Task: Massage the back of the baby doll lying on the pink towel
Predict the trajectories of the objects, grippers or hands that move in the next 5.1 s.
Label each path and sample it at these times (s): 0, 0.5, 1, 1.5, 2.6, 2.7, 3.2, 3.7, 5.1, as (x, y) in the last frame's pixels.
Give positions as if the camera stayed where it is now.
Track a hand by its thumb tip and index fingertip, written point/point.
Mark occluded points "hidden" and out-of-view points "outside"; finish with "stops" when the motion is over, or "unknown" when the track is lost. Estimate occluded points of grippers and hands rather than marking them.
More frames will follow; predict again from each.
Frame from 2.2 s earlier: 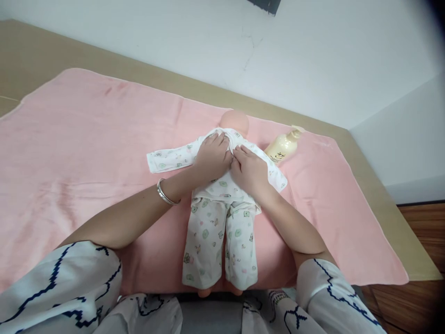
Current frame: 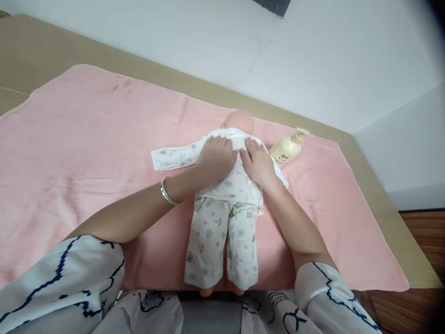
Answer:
baby doll in white patterned pajamas: (230, 192) (230, 191) (231, 190) (232, 193) (231, 193) (231, 192) (232, 192) (245, 194) (234, 197)
left hand: (235, 152)/(232, 148) (233, 149)/(232, 141) (234, 149)/(232, 142) (233, 150)/(232, 145) (231, 150)/(232, 140) (232, 148)/(232, 134) (231, 150)/(235, 141) (249, 144)/(252, 133) (240, 125)/(263, 125)
right hand: (242, 149)/(242, 141) (240, 153)/(236, 150) (242, 149)/(242, 141) (241, 152)/(243, 156) (239, 155)/(237, 141) (236, 157)/(232, 143) (235, 156)/(232, 142) (261, 153)/(257, 128) (289, 138)/(291, 129)

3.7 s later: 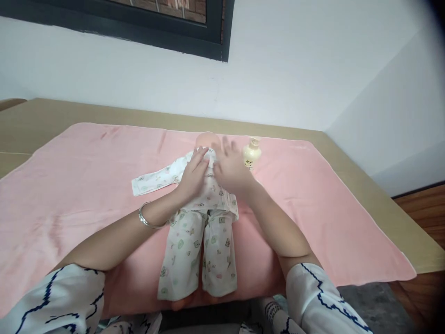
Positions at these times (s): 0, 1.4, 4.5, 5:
baby doll in white patterned pajamas: (205, 200) (165, 201) stops
left hand: (207, 158)/(212, 149) (184, 145)/(208, 141) unknown
right hand: (217, 163)/(212, 144) (244, 146)/(247, 139) unknown

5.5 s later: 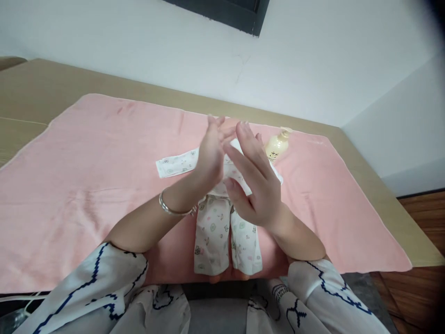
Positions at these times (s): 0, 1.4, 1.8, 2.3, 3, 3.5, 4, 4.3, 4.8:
left hand: (206, 116)/(226, 116) (216, 135)/(223, 140) (224, 146)/(230, 143) (229, 152)/(226, 143) (231, 156)/(233, 151) (229, 157)/(227, 144) (228, 155)/(226, 144) (230, 160)/(232, 151) (228, 158)/(226, 149)
right hand: (234, 179)/(218, 142) (231, 155)/(230, 148) (235, 147)/(235, 145) (235, 149)/(237, 142) (235, 153)/(237, 144) (233, 163)/(233, 151) (232, 163)/(234, 152) (236, 151)/(236, 144) (236, 155)/(236, 146)

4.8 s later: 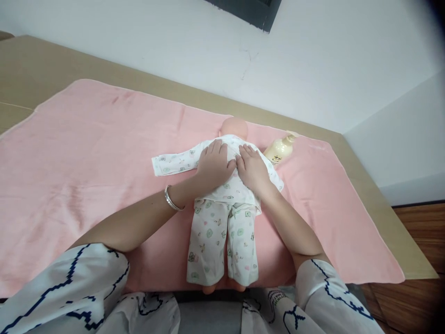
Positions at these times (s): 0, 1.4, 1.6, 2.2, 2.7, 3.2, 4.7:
left hand: (230, 160)/(228, 149) (234, 164)/(232, 151) (229, 158)/(230, 151) (232, 161)/(232, 158) (232, 162)/(233, 151) (230, 160)/(229, 144) (226, 154)/(222, 139)
right hand: (238, 157)/(239, 146) (239, 155)/(240, 142) (236, 161)/(235, 149) (236, 154)/(235, 147) (236, 155)/(239, 143) (237, 155)/(241, 144) (231, 163)/(235, 149)

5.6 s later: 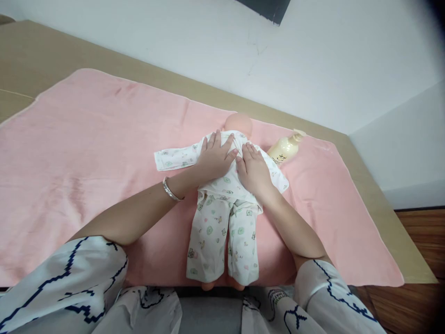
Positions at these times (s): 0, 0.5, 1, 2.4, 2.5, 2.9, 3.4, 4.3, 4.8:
right hand: (239, 157)/(242, 145) (242, 150)/(247, 139) (242, 155)/(243, 140) (239, 160)/(240, 142) (239, 159)/(240, 139) (239, 159)/(243, 142) (239, 159)/(246, 145) (251, 158)/(248, 158) (242, 152)/(242, 137)

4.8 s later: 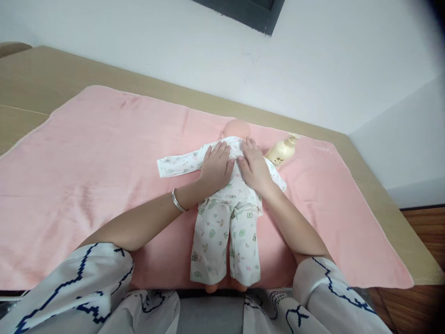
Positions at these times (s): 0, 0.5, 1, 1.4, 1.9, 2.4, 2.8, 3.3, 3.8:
left hand: (232, 159)/(231, 147) (232, 159)/(229, 140) (232, 162)/(230, 140) (232, 161)/(230, 140) (226, 158)/(225, 139) (262, 139)/(264, 132) (264, 111)/(277, 121) (247, 116)/(267, 123) (201, 105)/(231, 111)
right hand: (240, 156)/(239, 142) (234, 164)/(231, 149) (240, 160)/(238, 140) (235, 163)/(231, 149) (251, 154)/(252, 137) (316, 136)/(319, 117) (292, 143)/(290, 126) (285, 144)/(288, 131) (280, 143)/(286, 135)

